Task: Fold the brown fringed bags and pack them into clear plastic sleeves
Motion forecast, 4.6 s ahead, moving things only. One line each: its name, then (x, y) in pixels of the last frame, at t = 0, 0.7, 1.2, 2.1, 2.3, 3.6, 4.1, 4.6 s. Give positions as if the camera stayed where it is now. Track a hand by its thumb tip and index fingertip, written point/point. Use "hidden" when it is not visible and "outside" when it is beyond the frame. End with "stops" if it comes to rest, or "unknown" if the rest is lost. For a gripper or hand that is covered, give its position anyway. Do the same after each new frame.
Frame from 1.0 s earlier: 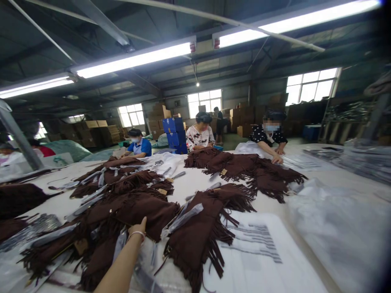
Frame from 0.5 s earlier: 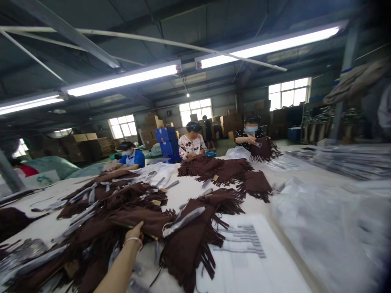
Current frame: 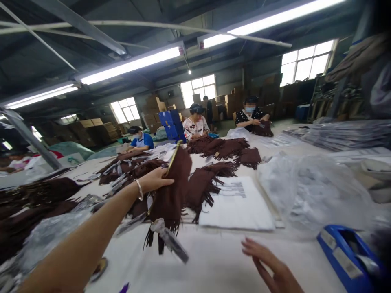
brown fringed bag: (171, 191) outside (230, 239) outside outside hidden hidden outside
left hand: (174, 183)/(174, 179) outside (195, 248)/(211, 236) (178, 291)/(181, 287) (186, 265)/(178, 255) unknown

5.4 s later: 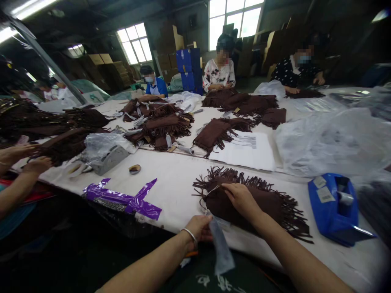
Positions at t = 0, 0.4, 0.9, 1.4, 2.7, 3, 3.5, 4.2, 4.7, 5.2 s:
brown fringed bag: (249, 205) (246, 202) (241, 197) (242, 198) (244, 197) (245, 200) (244, 202) (241, 200) (250, 204) (249, 200)
left hand: (214, 215)/(218, 224) (208, 206)/(205, 213) (208, 191)/(209, 187) (203, 203)/(200, 200) (212, 198)/(206, 191) (195, 186)/(193, 186) (195, 197)/(198, 204) (204, 183)/(211, 182) (229, 206)/(230, 191) (246, 228)/(267, 218)
right hand: (227, 192)/(222, 188) (226, 189)/(224, 188) (212, 185)/(209, 183) (210, 184)/(209, 184) (236, 219)/(224, 208) (229, 217)/(220, 207) (236, 218)/(219, 204) (235, 224)/(220, 211) (238, 240)/(231, 216) (324, 264)/(296, 251)

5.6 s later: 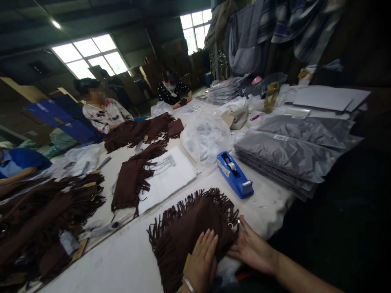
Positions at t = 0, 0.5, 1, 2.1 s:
brown fringed bag: (192, 234) (191, 233) (192, 246) (198, 241)
left hand: (208, 257)/(218, 238) (213, 256)/(223, 245) (143, 268)/(149, 257) (165, 218)/(176, 216)
right hand: (240, 217)/(221, 231) (229, 193)/(209, 203) (204, 239)/(194, 226) (184, 208)/(183, 213)

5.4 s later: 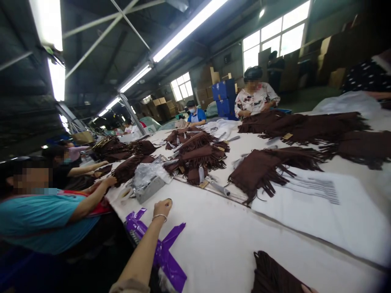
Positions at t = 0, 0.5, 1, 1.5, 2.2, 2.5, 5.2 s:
clear plastic sleeve: hidden hidden (319, 201) (327, 201) (329, 203) (333, 199) outside
left hand: (175, 204)/(173, 203) (190, 204)/(192, 205) (260, 211)/(265, 203) (289, 209)/(286, 212) (294, 197)/(294, 198) (310, 196)/(312, 201) (256, 279)/(262, 284)

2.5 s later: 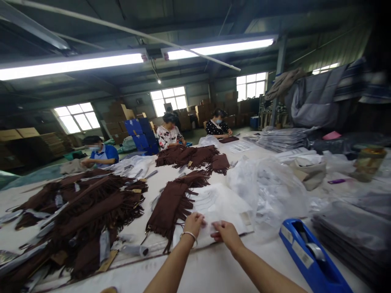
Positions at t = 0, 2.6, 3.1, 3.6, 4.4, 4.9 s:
clear plastic sleeve: (211, 212) outside outside outside outside outside
left hand: (203, 216)/(205, 219) outside outside outside outside outside

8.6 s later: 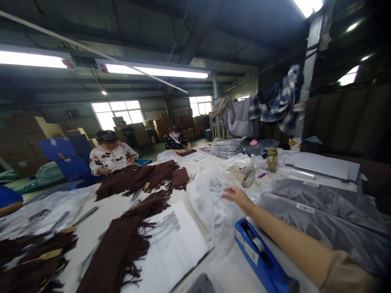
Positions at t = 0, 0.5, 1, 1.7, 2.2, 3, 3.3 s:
clear plastic sleeve: (202, 284) outside outside outside outside outside outside

